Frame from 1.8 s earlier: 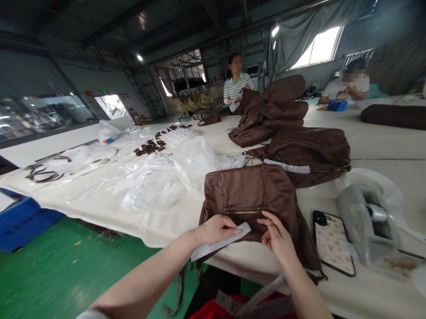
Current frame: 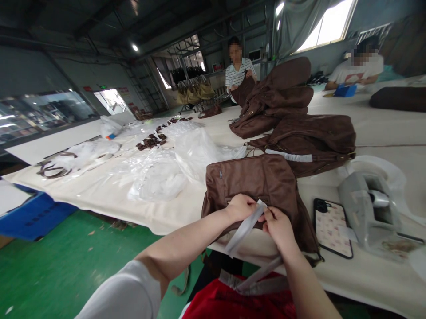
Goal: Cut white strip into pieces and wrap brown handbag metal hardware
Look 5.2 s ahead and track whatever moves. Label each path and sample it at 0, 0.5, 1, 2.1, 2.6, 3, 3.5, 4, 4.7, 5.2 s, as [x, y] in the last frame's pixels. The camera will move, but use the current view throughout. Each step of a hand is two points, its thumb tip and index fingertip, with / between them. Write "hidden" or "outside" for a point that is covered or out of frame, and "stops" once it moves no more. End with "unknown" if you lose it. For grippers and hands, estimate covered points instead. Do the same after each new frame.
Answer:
long white strip: [245, 227] [248, 227] [246, 226] [254, 210] [256, 206] [255, 206] [255, 210] [256, 210] [241, 236] [237, 234]
left hand: [258, 206]/[257, 210] [261, 207]/[258, 216] [262, 205]/[261, 212] [250, 213]/[256, 217] [253, 212]/[253, 220] [252, 212]/[254, 219] [253, 213]/[255, 223] [253, 215]/[257, 221] [256, 214]/[253, 221] [253, 209]/[256, 224]
right hand: [264, 208]/[261, 215] [267, 211]/[269, 200] [267, 207]/[265, 210] [258, 204]/[259, 214] [388, 222]/[388, 216] [412, 235]/[406, 237] [417, 270]/[414, 275] [256, 211]/[257, 219] [254, 214]/[254, 220] [252, 212]/[255, 220]

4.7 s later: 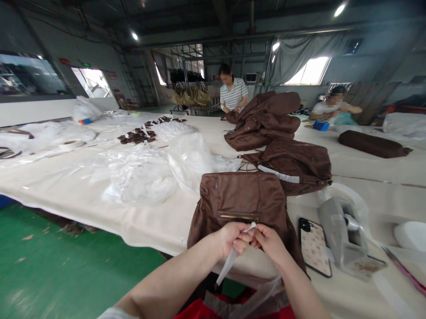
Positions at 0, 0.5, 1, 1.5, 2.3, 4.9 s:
brown handbag: [243, 206] [243, 206] [243, 206] [243, 206] [243, 206] [342, 155]
long white strip: [234, 252] [230, 250] [211, 241] [227, 260] [234, 262] hidden
left hand: [251, 230]/[248, 236] [249, 224]/[251, 240] [244, 239]/[248, 225] [249, 225]/[246, 236] [239, 257]/[242, 278] unknown
right hand: [250, 229]/[248, 236] [246, 226]/[248, 236] [253, 224]/[254, 236] [249, 230]/[248, 238] [249, 225]/[250, 231] [424, 117]/[400, 133]

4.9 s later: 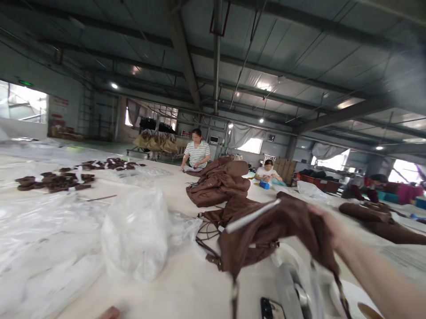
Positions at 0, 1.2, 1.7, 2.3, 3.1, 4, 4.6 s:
brown handbag: hidden hidden [248, 180] [182, 313] outside [181, 308] [181, 308]

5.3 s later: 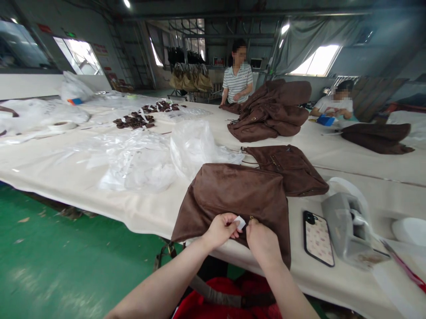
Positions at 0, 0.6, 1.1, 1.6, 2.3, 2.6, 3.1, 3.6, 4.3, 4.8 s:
left hand: [243, 221]/[241, 229] [245, 224]/[250, 229] [247, 221]/[248, 231] [243, 223]/[248, 230] [243, 223]/[248, 226] [241, 218]/[246, 222] [241, 230]/[245, 220] [244, 224]/[245, 225] stops
right hand: [250, 226]/[251, 231] [249, 227]/[247, 232] [251, 230]/[248, 234] [249, 223]/[245, 227] [254, 217]/[248, 223] [245, 219]/[242, 224] [246, 218]/[244, 228] [253, 221]/[248, 228] [383, 250]/[374, 251] unknown

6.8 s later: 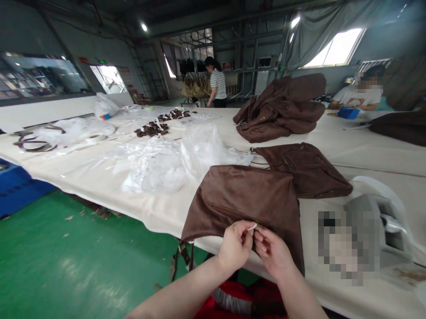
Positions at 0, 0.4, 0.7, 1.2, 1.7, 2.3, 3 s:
brown handbag: [246, 204] [246, 204] [246, 204] [246, 204] [251, 201] [258, 202] [269, 202]
left hand: [250, 233]/[255, 227] [250, 229]/[252, 232] [249, 235]/[256, 226] [258, 220]/[257, 221] [260, 218]/[259, 217] [261, 219]/[257, 216] [240, 234]/[241, 194]
right hand: [257, 228]/[258, 236] [256, 228]/[255, 234] [256, 227]/[257, 235] [255, 231]/[255, 234] [268, 226]/[264, 227] [265, 228]/[267, 234] [262, 225]/[259, 221]

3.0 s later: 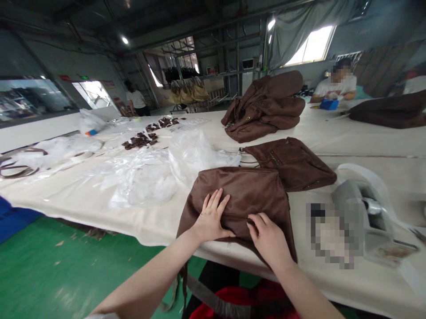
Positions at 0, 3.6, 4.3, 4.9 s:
long white strip: hidden [176, 239] outside outside
left hand: [233, 236]/[230, 196] [161, 243]/[162, 247] [168, 295]/[166, 305] [166, 307]/[165, 313]

